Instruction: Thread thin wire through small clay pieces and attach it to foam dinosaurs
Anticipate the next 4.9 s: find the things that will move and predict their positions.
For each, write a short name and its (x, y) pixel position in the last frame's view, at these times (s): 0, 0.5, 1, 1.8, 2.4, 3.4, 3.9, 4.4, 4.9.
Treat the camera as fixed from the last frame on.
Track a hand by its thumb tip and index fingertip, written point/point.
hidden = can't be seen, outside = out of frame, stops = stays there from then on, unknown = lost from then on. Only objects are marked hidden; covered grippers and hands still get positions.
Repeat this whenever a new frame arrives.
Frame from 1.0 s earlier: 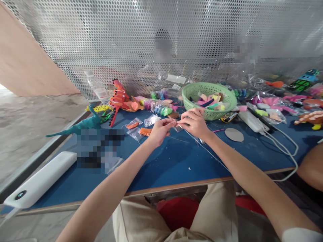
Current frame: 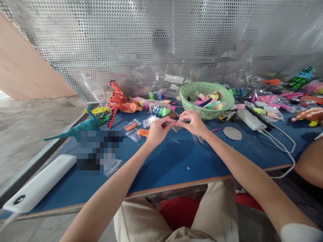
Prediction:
thin silver wire: (181, 121) (178, 123) (177, 128) (174, 123) (176, 125) (193, 117) (201, 131) (193, 113) (196, 106)
left hand: (174, 124)/(176, 124) (175, 124)/(176, 125) (177, 128)/(177, 128) (174, 121)/(175, 127) (177, 127)/(175, 129) (174, 129)/(175, 131) (174, 125)/(175, 128) (174, 122)/(174, 121) (170, 118)/(175, 123)
right hand: (176, 123)/(177, 124) (177, 123)/(178, 127) (179, 128)/(179, 131) (178, 124)/(177, 125) (177, 123)/(176, 125) (177, 124)/(175, 126) (177, 127)/(174, 126) (177, 121)/(176, 123) (177, 120)/(177, 122)

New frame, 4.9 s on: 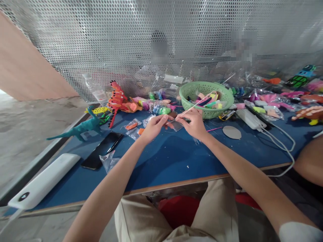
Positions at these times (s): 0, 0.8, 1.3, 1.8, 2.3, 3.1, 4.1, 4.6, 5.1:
thin silver wire: (194, 106) (185, 113) (189, 112) (196, 124) (191, 111) (180, 117) (187, 121) (192, 118) (190, 117)
left hand: (169, 117)/(174, 122) (174, 125)/(172, 126) (173, 124)/(172, 127) (173, 124)/(174, 126) (173, 123)/(174, 122) (174, 124)/(174, 123) (174, 123)/(173, 130) (174, 128)/(171, 129) (172, 127)/(172, 127)

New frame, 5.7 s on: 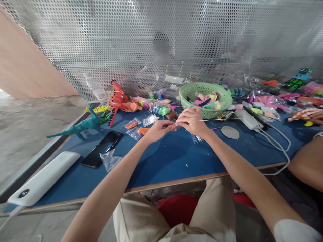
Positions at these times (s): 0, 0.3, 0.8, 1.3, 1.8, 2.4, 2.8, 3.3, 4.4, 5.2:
thin silver wire: (196, 121) (193, 119) (179, 119) (186, 117) (183, 115) (183, 117) (189, 118) (189, 115) (175, 120) (175, 123)
left hand: (175, 126)/(177, 129) (176, 125)/(176, 127) (174, 124)/(173, 124) (167, 117)/(168, 116) (172, 118)/(174, 117) (170, 117)/(172, 119) (169, 117)/(171, 119) (167, 115)/(170, 118) (173, 123)/(173, 118) (173, 126)/(174, 126)
right hand: (176, 124)/(176, 125) (176, 122)/(177, 124) (176, 119)/(176, 121) (179, 115)/(179, 117) (181, 114)/(180, 115) (177, 117)/(176, 117) (177, 119)/(176, 118) (179, 116)/(177, 116) (177, 119)/(176, 121) (174, 124)/(175, 124)

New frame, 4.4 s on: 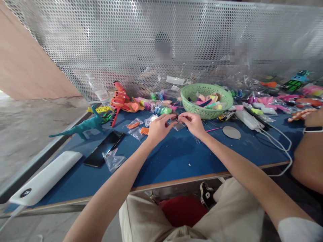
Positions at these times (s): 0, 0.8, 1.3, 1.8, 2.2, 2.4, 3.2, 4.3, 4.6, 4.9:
thin silver wire: (178, 119) (178, 122) (194, 100) (175, 103) (186, 109) (185, 120) (178, 123) (178, 120) stops
left hand: (176, 123)/(176, 117) (176, 125)/(177, 126) (176, 131)/(174, 131) (170, 120)/(168, 121) (173, 130)/(170, 130) (174, 135)/(171, 134) (177, 126)/(177, 124) (176, 122)/(174, 122) stops
right hand: (180, 118)/(179, 120) (178, 123)/(177, 123) (176, 128)/(176, 127) (179, 124)/(178, 109) (177, 129)/(171, 128) (177, 132)/(174, 133) (179, 123)/(179, 125) (179, 119)/(180, 121) (180, 118)/(179, 119) (181, 117)/(179, 119)

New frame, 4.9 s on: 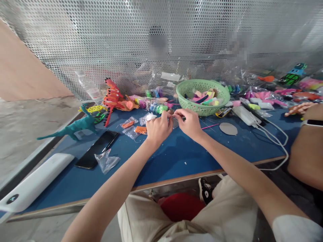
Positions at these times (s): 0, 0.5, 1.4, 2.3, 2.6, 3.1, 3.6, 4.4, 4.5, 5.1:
thin silver wire: (173, 116) (172, 119) (172, 121) (171, 119) (171, 119) (172, 118) (173, 118) (165, 113) (166, 113) (172, 116)
left hand: (171, 118)/(168, 117) (170, 120)/(169, 124) (172, 124)/(170, 126) (167, 122)/(165, 123) (168, 122)/(165, 123) (169, 123)/(170, 119) (171, 121)/(174, 121) (170, 119)/(170, 119) stops

